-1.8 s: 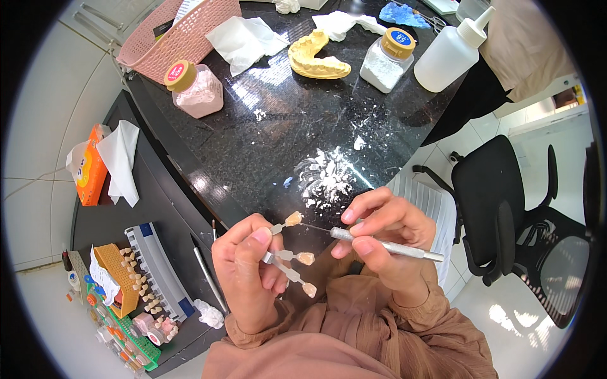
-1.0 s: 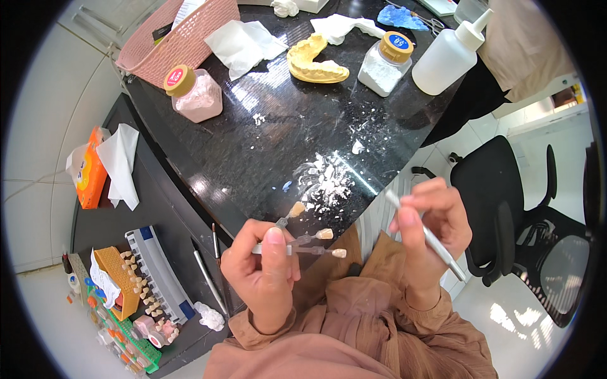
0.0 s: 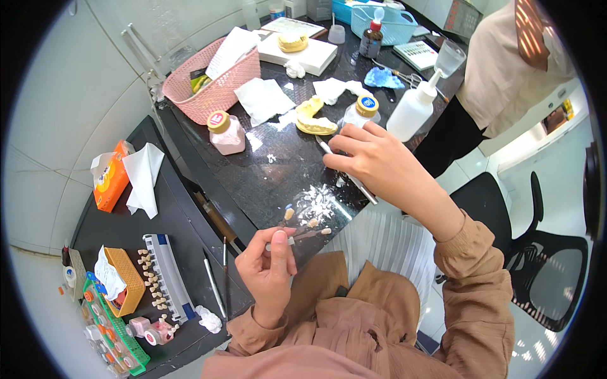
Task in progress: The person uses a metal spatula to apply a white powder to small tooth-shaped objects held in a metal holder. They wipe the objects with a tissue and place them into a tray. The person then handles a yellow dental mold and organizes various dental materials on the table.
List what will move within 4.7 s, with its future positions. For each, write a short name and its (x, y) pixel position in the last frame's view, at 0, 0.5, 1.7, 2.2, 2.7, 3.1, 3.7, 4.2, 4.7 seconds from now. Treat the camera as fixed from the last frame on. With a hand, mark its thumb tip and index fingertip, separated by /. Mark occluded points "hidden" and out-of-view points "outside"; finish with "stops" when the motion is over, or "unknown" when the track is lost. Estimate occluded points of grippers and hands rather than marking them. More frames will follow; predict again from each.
metal holder with three tooth shade tabs: (302, 232) (298, 232) (378, 288) (394, 294) (405, 298) (399, 277) (390, 287) (390, 280) (403, 286)
crumpled white tissue: (335, 90) (335, 90) (407, 253) (414, 285) (407, 285) (441, 263) (398, 294) (425, 272) (417, 275)
left hand: (279, 232)/(290, 233) (281, 233)/(292, 234) (364, 282)/(369, 287) (393, 283)/(393, 291) (403, 289)/(399, 295) (391, 275)/(390, 280) (392, 290)/(388, 293) (387, 282)/(386, 284) (403, 290)/(399, 295)
right hand: (349, 168)/(339, 162) (352, 74)/(345, 71) (409, 257)/(407, 250) (423, 290)/(420, 278) (416, 286)/(413, 279) (446, 277)/(440, 268) (406, 295)/(404, 286) (432, 277)/(432, 264) (427, 275)/(421, 265)

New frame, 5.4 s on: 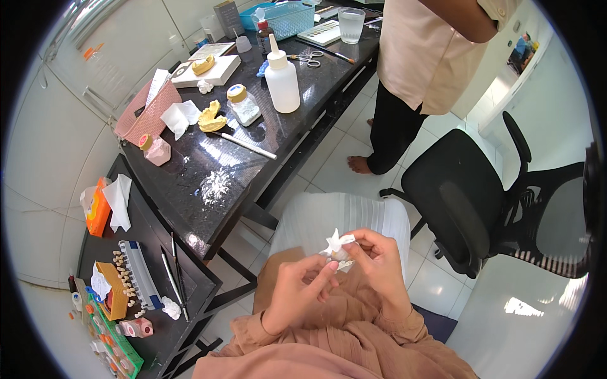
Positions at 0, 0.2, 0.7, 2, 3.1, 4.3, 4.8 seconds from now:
metal holder with three tooth shade tabs: (332, 261) hidden hidden (307, 250) (299, 263) (207, 301) (194, 292)
crumpled white tissue: (339, 248) (336, 257) (328, 254) (334, 240) (324, 193) (256, 94) (256, 94)
left hand: (334, 266)/(337, 270) (337, 269)/(339, 273) (332, 269)/(334, 270) (309, 254)/(315, 256) (292, 267)/(295, 277) (209, 313)/(218, 304) (198, 304)/(198, 295)
right hand: (342, 254)/(334, 244) (343, 258)/(335, 250) (342, 262)/(332, 246) (333, 248)/(329, 232) (326, 196)/(317, 183) (201, 306)/(189, 299) (191, 294)/(178, 288)

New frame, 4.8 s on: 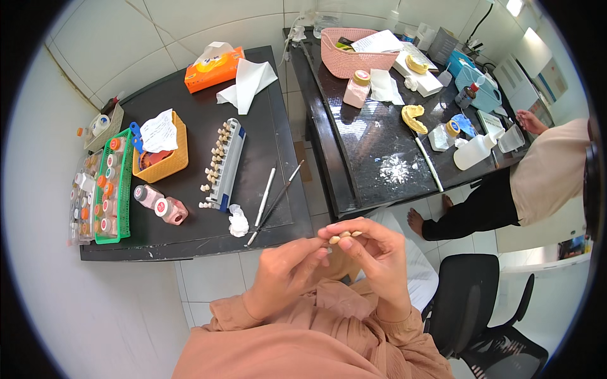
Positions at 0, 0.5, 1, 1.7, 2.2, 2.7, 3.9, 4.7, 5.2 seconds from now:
metal holder with three tooth shade tabs: (339, 241) (335, 237) (338, 238) (256, 121) (237, 115) (236, 118) (251, 112) (267, 173) (282, 181)
left hand: (323, 251)/(325, 242) (323, 247)/(322, 239) (312, 237)/(323, 227) (229, 205)/(189, 187) (227, 205)/(214, 191) (220, 194)/(211, 182) (222, 194)/(201, 176) (257, 184)/(260, 182) (276, 195)/(277, 191)
right hand: (341, 242)/(331, 228) (347, 240)/(347, 231) (396, 221)/(400, 208) (268, 114)/(267, 108) (239, 111)/(237, 108) (235, 114)/(231, 115) (255, 108)/(249, 110) (281, 159)/(284, 155) (294, 162)/(293, 157)

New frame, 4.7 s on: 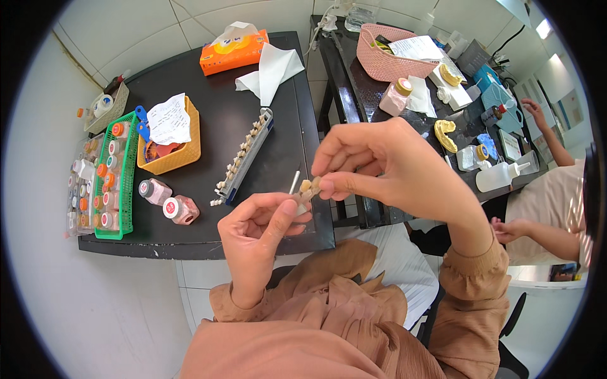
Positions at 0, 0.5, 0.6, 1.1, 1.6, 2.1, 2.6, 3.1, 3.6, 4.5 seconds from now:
metal holder with three tooth shade tabs: (305, 192) (323, 203) (324, 207) (339, 227) (341, 217) (281, 101) (261, 108) hidden hidden hidden
left hand: (291, 201)/(292, 196) (312, 215)/(313, 209) (315, 217)/(314, 212) (324, 226)/(335, 212) (334, 222)/(327, 220) (259, 201)/(230, 179) (241, 184)/(229, 167) (235, 183)/(231, 166) (239, 181)/(231, 164) (304, 205)/(301, 196)
right hand: (329, 183)/(330, 176) (344, 187)/(339, 179) (342, 189)/(333, 181) (345, 208)/(331, 196) (349, 215)/(347, 207) (285, 101)/(284, 97) (266, 108)/(264, 104) (261, 115)/(259, 113) (271, 116)/(261, 108) (409, 283)/(409, 276)

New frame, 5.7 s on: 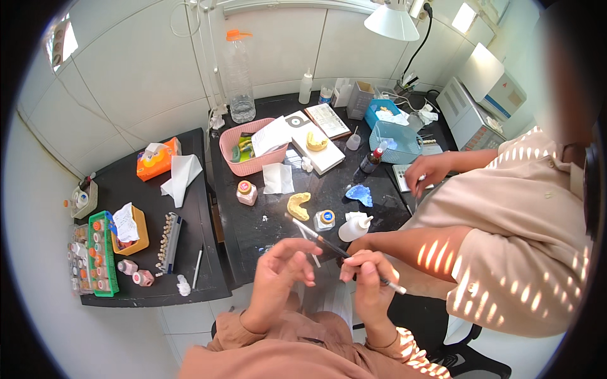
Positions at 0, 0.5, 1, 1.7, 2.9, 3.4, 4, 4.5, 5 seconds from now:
thin black brush: (341, 253) (445, 175) (442, 138) (435, 131) (453, 126) (401, 155) (381, 227) (388, 234) (396, 231)
flat folded white tissue: (278, 178) (278, 178) (278, 178) (278, 178) (278, 178) (285, 180) (343, 202) (353, 220) (352, 223)
left hand: (304, 252)/(312, 246) (193, 255)/(193, 240) (157, 270)/(157, 261) (179, 229)/(178, 223) (287, 204)/(283, 189) (279, 185)/(275, 183) (337, 204)/(333, 201) (346, 219)/(347, 216) (344, 220)/(346, 218)
right hand: (366, 264)/(346, 264) (459, 184)/(450, 176) (439, 133)/(437, 133) (433, 127)/(433, 128) (444, 120)/(442, 120) (415, 155)/(409, 155) (386, 227)/(381, 228) (388, 234)/(384, 231) (394, 231)/(391, 228)

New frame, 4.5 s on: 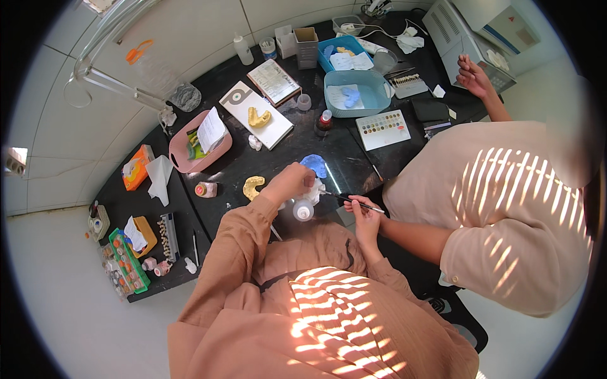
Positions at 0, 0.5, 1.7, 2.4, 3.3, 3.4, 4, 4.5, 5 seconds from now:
thin black brush: (353, 201) (357, 202) (248, 187) (411, 9) hidden hidden hidden hidden hidden
left hand: (307, 189)/(308, 185) (307, 188)/(308, 186) (217, 184)/(223, 184) (165, 230)/(173, 228) (166, 242)/(172, 237) (164, 242)/(170, 237) (166, 284)/(169, 274) (251, 200)/(242, 201) (252, 189)/(245, 195)
right hand: (353, 200)/(350, 196) (355, 203)/(353, 198) (286, 202)/(277, 184) (408, 3)/(407, 5) (401, 32)/(406, 36) (397, 63)/(407, 66) (388, 101)/(400, 101) (379, 83)/(386, 86) (386, 107)/(397, 105)

